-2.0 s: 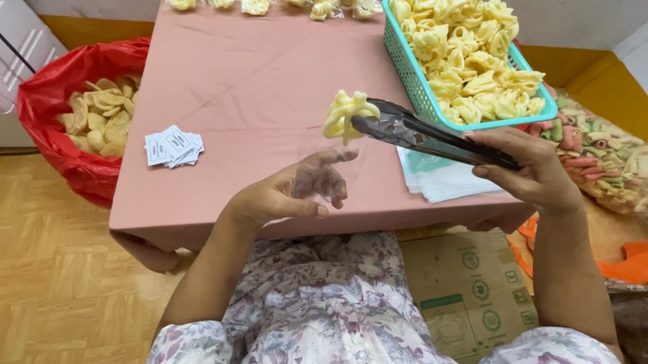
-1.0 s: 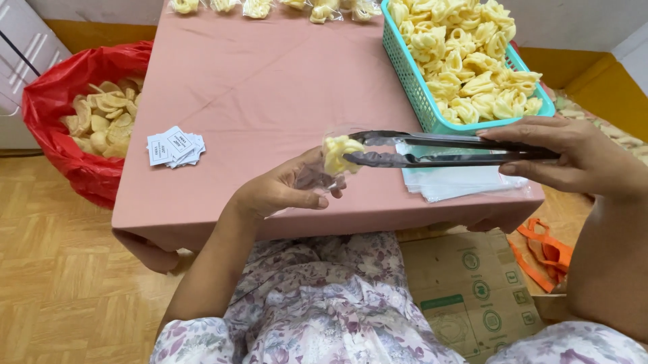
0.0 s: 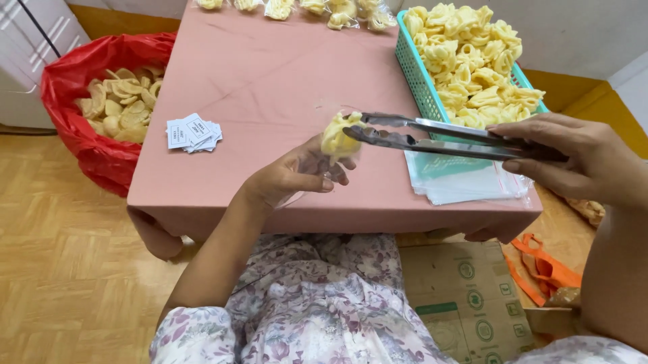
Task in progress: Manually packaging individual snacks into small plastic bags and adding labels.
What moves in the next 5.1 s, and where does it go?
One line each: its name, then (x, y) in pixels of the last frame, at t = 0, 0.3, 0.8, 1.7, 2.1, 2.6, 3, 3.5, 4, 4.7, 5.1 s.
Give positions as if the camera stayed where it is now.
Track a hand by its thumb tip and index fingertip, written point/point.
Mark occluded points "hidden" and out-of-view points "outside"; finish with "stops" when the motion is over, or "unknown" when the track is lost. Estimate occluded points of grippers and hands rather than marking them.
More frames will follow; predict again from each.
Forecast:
metal tongs: (461, 140) (499, 120) (488, 148) (579, 112) (608, 101) (592, 70) (514, 105) (476, 112) (441, 119) (500, 133) (526, 110)
small clear plastic bag: (322, 157) (328, 165) (330, 169) (320, 154) (340, 156) (336, 151) (350, 150) (347, 144) (337, 141) (349, 143) (351, 149)
small twisted yellow cracker: (341, 135) (350, 144) (341, 161) (321, 169) (345, 163) (340, 170) (344, 167) (342, 163) (339, 156) (342, 168) (336, 173)
round yellow cracker: hidden hidden hidden hidden hidden (484, 41) (385, 81) (374, 72) (363, 60) (361, 98) (371, 105)
left hand: (329, 186)/(349, 147) (333, 188)/(356, 151) (344, 183)/(363, 163) (330, 152)/(345, 104) (343, 150)/(344, 99) (348, 154)/(355, 102) (356, 153)/(373, 109) (355, 149)/(367, 96) (354, 136)/(347, 89) (342, 140)/(341, 130) (348, 135)/(369, 112)
right hand: (512, 171)/(494, 129) (557, 152)/(536, 102) (545, 162)/(510, 118) unknown

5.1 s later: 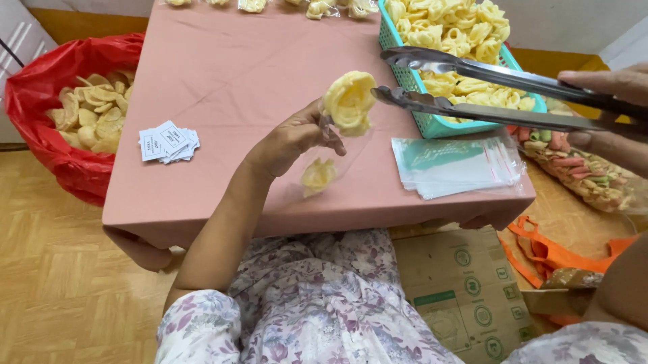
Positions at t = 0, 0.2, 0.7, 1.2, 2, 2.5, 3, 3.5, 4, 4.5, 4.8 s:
metal tongs: (511, 98) (510, 92) (479, 96) (477, 89) (439, 91) (467, 53) (482, 45) (416, 99) (394, 123) (393, 122) (383, 114)
small clear plastic bag: (332, 150) (333, 154) (323, 140) (321, 127) (318, 99) (309, 116) (313, 93) (347, 84) (323, 101) (325, 114) (326, 130)
small twisted yellow cracker: (318, 176) (314, 181) (309, 166) (305, 151) (307, 118) (302, 139) (304, 117) (362, 116) (343, 143) (331, 159) (327, 183)
round yellow cracker: (350, 102) (358, 114) (349, 100) (344, 92) (329, 69) (319, 105) (313, 93) (334, 62) (326, 91) (336, 109) (331, 133)
left hand: (327, 135)/(349, 109) (329, 144)/(329, 139) (324, 107)/(344, 85) (309, 80)/(325, 55) (296, 68)/(311, 50) (303, 57)/(326, 53) (274, 42)/(303, 42) (270, 28)/(297, 18) (297, 57)/(292, 61) (342, 68)/(329, 81) (351, 74)/(315, 94)
right hand: (574, 136)/(566, 75) (561, 122)/(548, 59) (535, 125)/(521, 72) (540, 120)/(531, 64) (517, 122)/(507, 79) (524, 76)/(496, 17) (511, 81)/(525, 39) (378, 125)/(381, 127) (348, 157)/(356, 153) (349, 169)/(351, 142) (335, 168)/(352, 154)

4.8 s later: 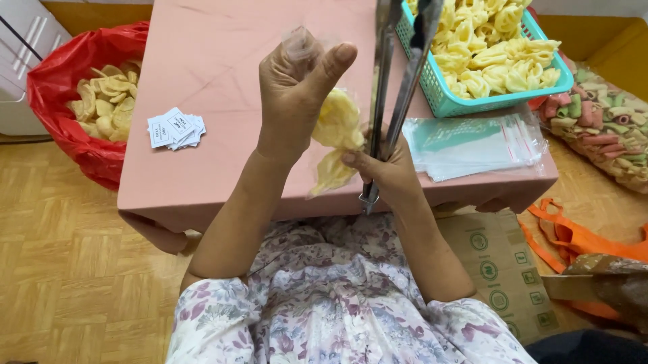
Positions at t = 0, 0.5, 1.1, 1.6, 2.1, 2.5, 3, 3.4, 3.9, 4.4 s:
metal tongs: (392, 96) (430, 94) (452, 95) (401, 89) (408, 124) (377, 123) stops
small clear plastic bag: (332, 116) (339, 123) (353, 104) (299, 103) (154, 179) (106, 199) (119, 208) (160, 199) (291, 142) (309, 129)
small twisted yellow cracker: (334, 171) (346, 173) (335, 149) (276, 155) (146, 232) (110, 256) (147, 261) (182, 243) hidden hidden
round yellow cracker: (337, 119) (338, 124) (361, 96) (295, 111) (158, 192) (117, 215) (129, 217) (167, 203) (270, 154) (288, 141)
white printed paper label: hidden hidden hidden hidden hidden hidden (187, 111) (193, 69) (337, 109) (355, 109)
left hand: (353, 54)/(317, 78) (353, 73)/(333, 55) (322, 113)/(325, 33) (284, 159)/(284, 120) (111, 259)/(124, 188) (44, 307)/(83, 217) (121, 283)/(104, 216) (167, 241)/(151, 184) (265, 166)/(261, 148) (275, 148)/(284, 129)
right hand: (344, 155)/(361, 140) (363, 138)/(367, 126) (360, 140)/(376, 138) (417, 128)/(394, 114) (409, 120)/(425, 98) (207, 124)/(209, 110) (184, 102)/(189, 105) (202, 64)/(205, 70) (339, 104)/(346, 110) (355, 98)/(354, 103)

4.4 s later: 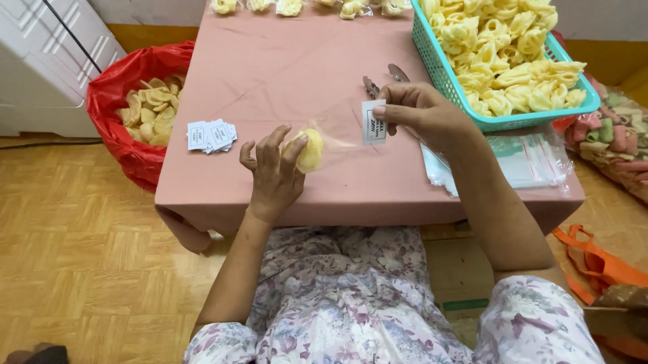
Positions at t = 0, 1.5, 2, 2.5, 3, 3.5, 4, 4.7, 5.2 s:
small clear plastic bag: (329, 140) (321, 125) (316, 120) (309, 116) (300, 124) (290, 134) (312, 132) (337, 156) (337, 149)
small twisted yellow cracker: hidden hidden hidden hidden hidden hidden (315, 172) (336, 175) (335, 177)
round yellow cracker: (309, 150) (305, 139) (301, 135) (293, 136) (294, 127) (288, 139) (318, 141) (339, 149) (336, 141)
white printed paper label: (374, 121) (320, 129) (314, 121) (299, 125) (290, 136) hidden hidden hidden hidden
left hand: (296, 157)/(306, 138) (298, 151)/(307, 135) (301, 148)/(303, 132) (295, 146)/(292, 129) (297, 148)/(291, 132) (291, 150)/(283, 122) (299, 132)/(305, 112) (328, 137)/(333, 128) (327, 128)/(334, 117)
right hand: (374, 111)/(373, 116) (317, 121)/(316, 112) (313, 109)/(316, 105) (317, 126)/(317, 119) (304, 150)/(297, 135) (314, 136)/(311, 106) (332, 118)/(331, 115) (366, 141)/(355, 135) (358, 130)/(351, 113)

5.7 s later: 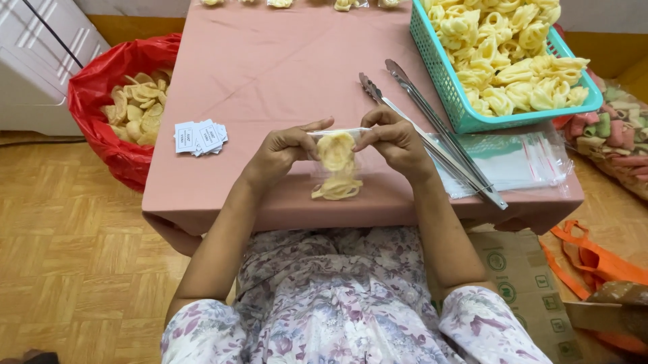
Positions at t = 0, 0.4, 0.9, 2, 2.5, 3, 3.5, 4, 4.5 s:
small clear plastic bag: (336, 162) (338, 167) (316, 120) outside outside outside (280, 39) (317, 61) (321, 71)
small twisted yellow cracker: (337, 188) (341, 190) (325, 160) hidden hidden hidden (279, 60) (330, 80) (352, 113)
round yellow cracker: (336, 151) (339, 155) (314, 109) outside outside outside (281, 29) (317, 46) (326, 77)
white printed paper label: hidden hidden hidden hidden outside outside (275, 37) (312, 52) (320, 58)
left hand: (312, 154)/(323, 155) (342, 163)/(342, 155) (308, 110)/(313, 120) (310, 116)/(312, 96) (310, 112)/(311, 93) (262, 54)/(252, 30) outside (296, 26)/(300, 13) (318, 34)/(304, 50)
right hand: (367, 139)/(358, 146) (371, 139)/(357, 152) (327, 154)/(314, 126) outside outside outside (299, 49)/(288, 10) (338, 18)/(346, 14) (348, 10)/(350, 15)

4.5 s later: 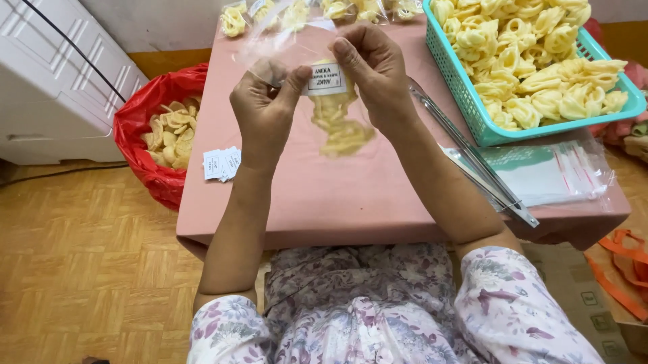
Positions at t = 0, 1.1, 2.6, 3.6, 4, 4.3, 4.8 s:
small clear plastic bag: (326, 91) (348, 145) (354, 171) (356, 163) (357, 164) (351, 165) (339, 141)
small twisted yellow cracker: (346, 138) (347, 187) hidden (308, 198) (308, 200) (308, 201) (329, 190)
round yellow cracker: (331, 96) (355, 152) (346, 180) (348, 168) (349, 169) (349, 168) (341, 155)
white printed paper label: (325, 79) (354, 136) hidden (344, 160) (339, 168) (331, 169) hidden
left hand: (308, 70)/(297, 84) (337, 103)/(338, 89) (377, 117)/(375, 112) (328, 185)/(333, 153) (330, 184)/(334, 150) (323, 181)/(332, 152) (331, 156)/(326, 133)
right hand: (335, 45)/(339, 49) (349, 121)/(353, 121) (345, 193)/(363, 177) (348, 183)/(335, 155) (346, 187)/(334, 165) (359, 181)/(344, 161) (336, 127)/(348, 76)

